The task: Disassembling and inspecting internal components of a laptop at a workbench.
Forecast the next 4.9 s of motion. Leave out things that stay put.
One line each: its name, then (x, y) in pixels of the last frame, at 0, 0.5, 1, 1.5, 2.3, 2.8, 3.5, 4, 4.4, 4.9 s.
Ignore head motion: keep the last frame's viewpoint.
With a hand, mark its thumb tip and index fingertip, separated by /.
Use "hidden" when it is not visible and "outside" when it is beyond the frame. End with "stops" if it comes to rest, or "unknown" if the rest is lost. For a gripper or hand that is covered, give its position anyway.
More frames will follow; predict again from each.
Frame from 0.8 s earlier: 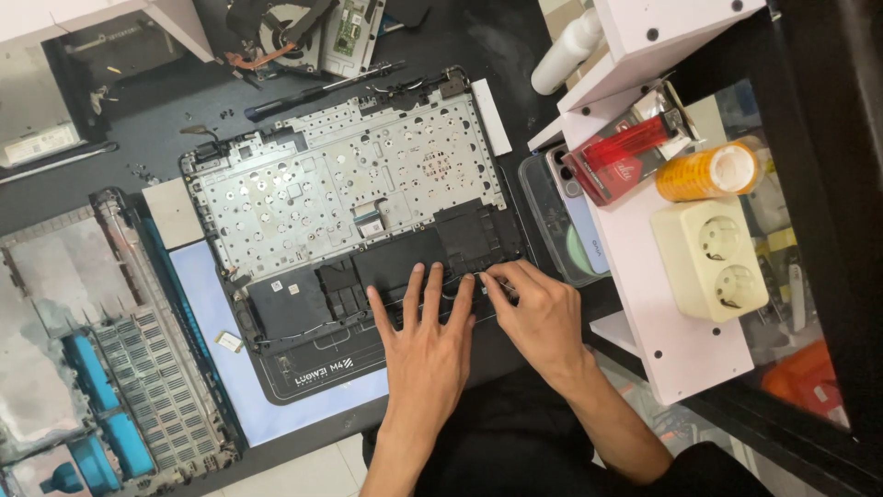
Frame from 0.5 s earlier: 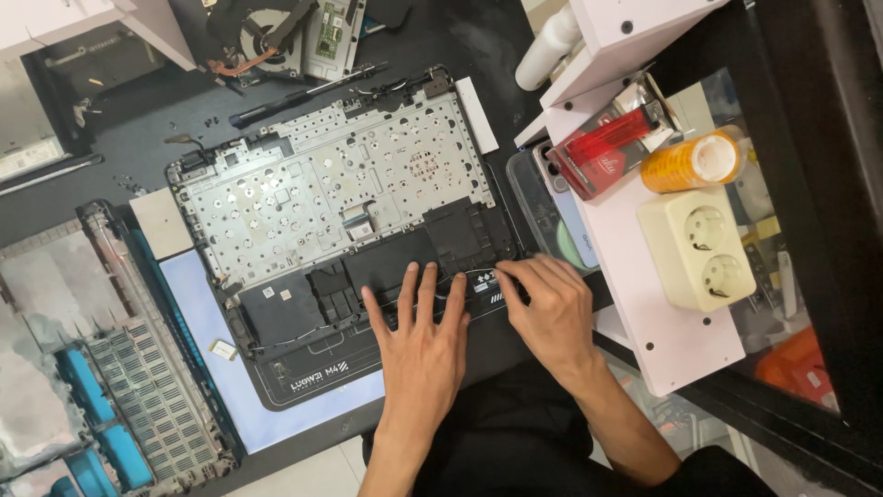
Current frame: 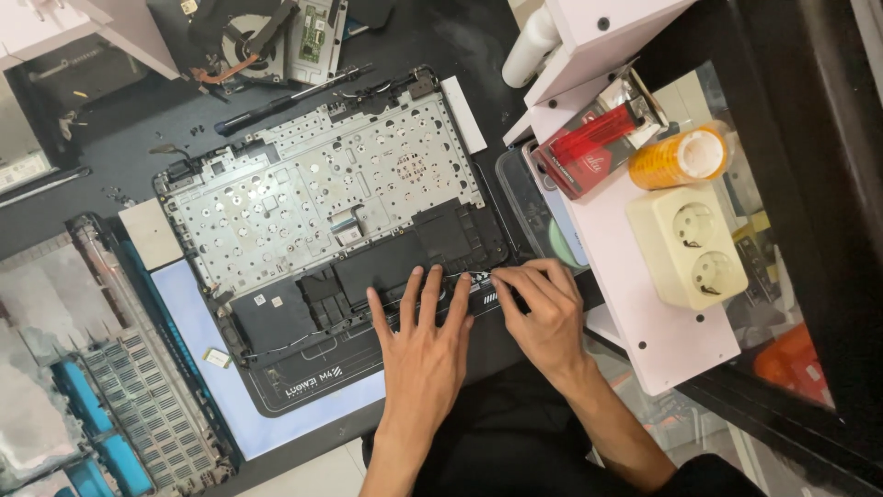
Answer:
small black laptop speaker with wire: hidden (517, 273) (519, 270) (522, 267) (517, 242) (505, 234) (530, 256) (514, 265) (514, 256) (524, 257)
right hand: (498, 279)/(498, 269) (510, 292)/(524, 246) (516, 288)/(522, 238) (508, 280)/(528, 232) (500, 253)/(534, 215) (489, 244)/(519, 210) (513, 262)/(545, 236) (499, 284)/(529, 247) (500, 274)/(529, 240) (509, 275)/(539, 242)

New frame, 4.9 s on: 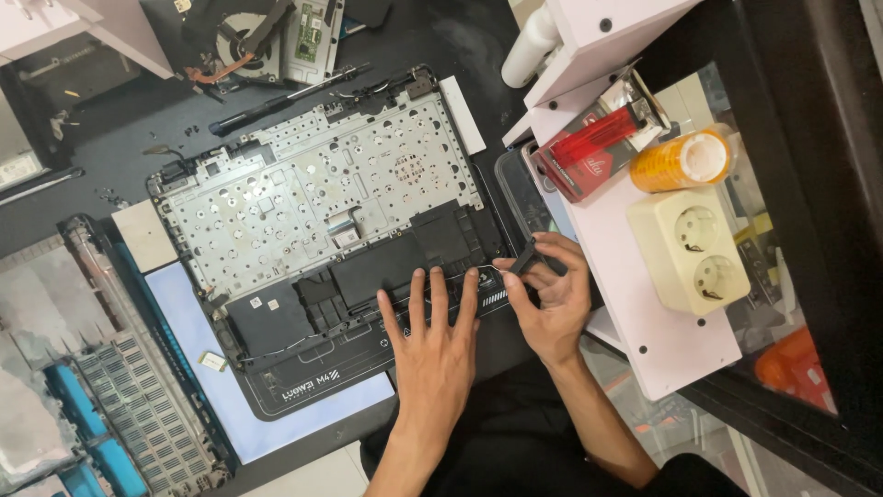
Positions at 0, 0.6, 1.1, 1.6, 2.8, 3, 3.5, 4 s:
small black laptop speaker with wire: (524, 258) (521, 268) (530, 268) (528, 261) (488, 227) stops
right hand: (509, 277)/(539, 243) (505, 277)/(532, 248) (515, 275)/(537, 248) (513, 278)/(537, 244) (489, 250)/(484, 200) (490, 248)/(489, 200) (497, 256)/(488, 206) (514, 242)/(496, 207)

